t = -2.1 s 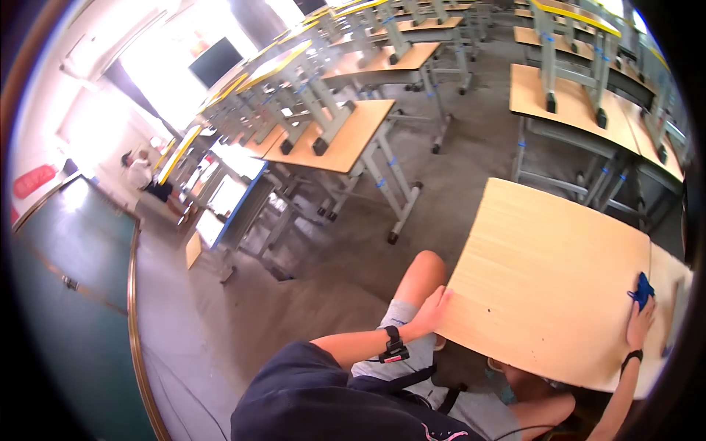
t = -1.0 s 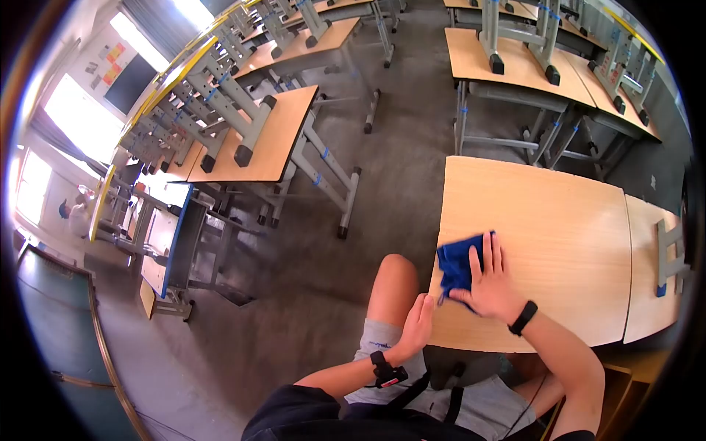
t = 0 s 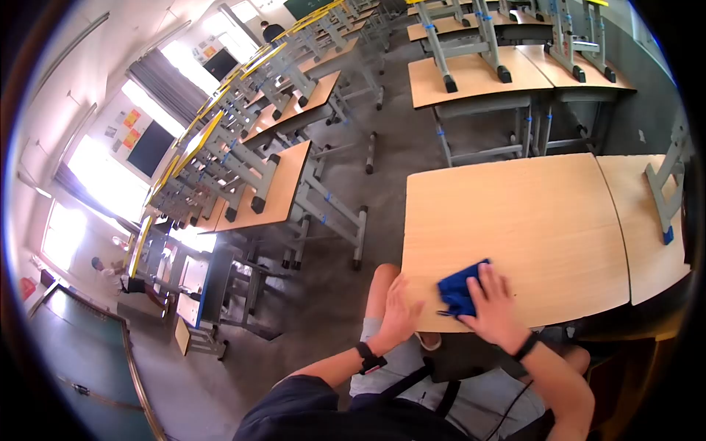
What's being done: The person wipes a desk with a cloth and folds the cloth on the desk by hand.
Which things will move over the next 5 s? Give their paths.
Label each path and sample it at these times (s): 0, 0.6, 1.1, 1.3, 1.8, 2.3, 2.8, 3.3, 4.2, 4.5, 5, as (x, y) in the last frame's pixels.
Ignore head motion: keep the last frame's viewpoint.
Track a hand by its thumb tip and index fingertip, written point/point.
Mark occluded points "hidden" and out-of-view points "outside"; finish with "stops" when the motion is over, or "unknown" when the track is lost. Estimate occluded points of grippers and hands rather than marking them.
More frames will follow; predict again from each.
blue cloth: (463, 290) (490, 206) (444, 255) (442, 275) (438, 293) (460, 246) (463, 221) (454, 282) (484, 212) stops
left hand: (422, 303)/(407, 280) (428, 302)/(421, 283) (428, 303)/(417, 280) (439, 317)/(432, 286) (455, 353)/(471, 304) (479, 303)/(492, 250) (490, 270)/(495, 217) (440, 343)/(466, 303) (507, 234)/(502, 203) (507, 222)/(500, 193) (307, 219)/(317, 207)
right hand: (463, 318)/(475, 279) (486, 222)/(501, 190) (438, 279)/(453, 242) (436, 303)/(449, 265) (441, 325)/(445, 289) (462, 280)/(468, 239) (473, 248)/(471, 213) (453, 318)/(462, 280) (488, 236)/(494, 203) (490, 227)/(492, 195) (475, 222)/(493, 193)

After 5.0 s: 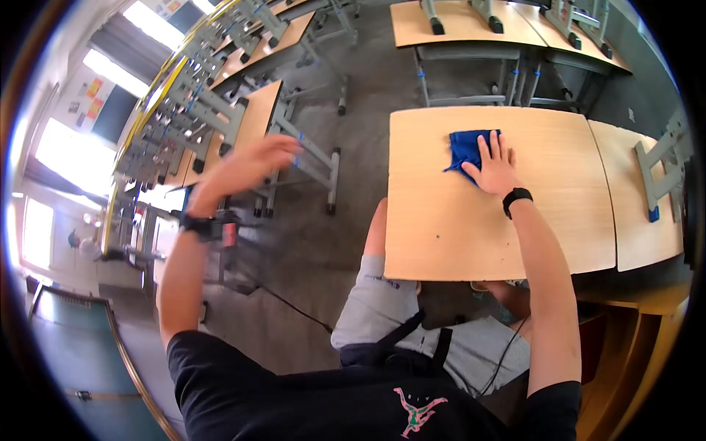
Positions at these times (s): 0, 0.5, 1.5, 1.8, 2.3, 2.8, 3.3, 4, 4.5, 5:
blue cloth: (471, 152) (475, 157) (486, 180) (486, 143) (485, 176) (473, 247) (486, 211) (507, 186) (503, 196) (497, 221)
left hand: (286, 159)/(295, 145) (77, 183)/(73, 178) (483, 232)/(484, 170) (486, 186)/(481, 132) (472, 221)/(476, 160) (454, 309)/(473, 242) (477, 274)/(489, 210) (499, 224)/(502, 168) (498, 242)/(502, 179) (493, 279)/(500, 232)
right hand: (464, 165)/(483, 137) (467, 172)/(485, 141) (472, 210)/(489, 167) (473, 169)/(488, 131) (467, 198)/(485, 162) (458, 283)/(479, 240) (471, 251)/(496, 207) (496, 202)/(508, 164) (494, 220)/(511, 179) (491, 257)/(505, 213)

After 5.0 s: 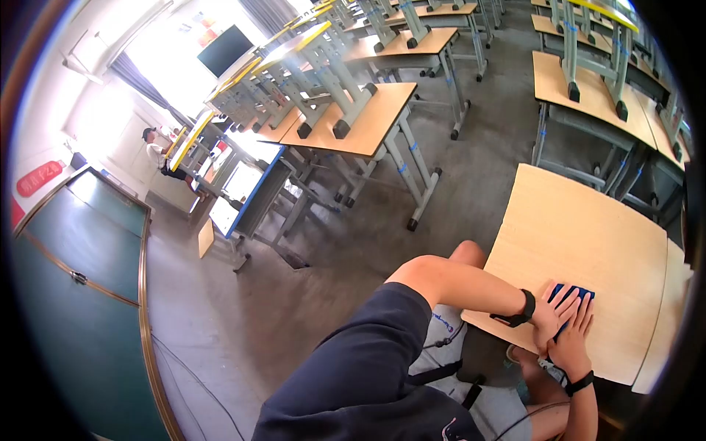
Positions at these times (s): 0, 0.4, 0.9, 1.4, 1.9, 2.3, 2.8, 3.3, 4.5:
blue cloth: (568, 305) (581, 295) (586, 286) (584, 290) (564, 317) (563, 319) (570, 306) (578, 292) (588, 287)
left hand: (541, 357)/(563, 316) (556, 350)/(587, 292) (563, 343)/(594, 285) (562, 336)/(592, 277) (528, 366)/(569, 317) (529, 357)/(570, 318) (540, 346)/(582, 304) (554, 329)/(590, 281) (559, 322)/(590, 273)
right hand: (549, 337)/(578, 301) (568, 319)/(589, 289) (579, 310)/(594, 281) (576, 308)/(598, 280) (542, 346)/(574, 318) (541, 345)/(577, 318) (554, 331)/(590, 300) (560, 315)/(596, 288) (564, 301)/(596, 277)

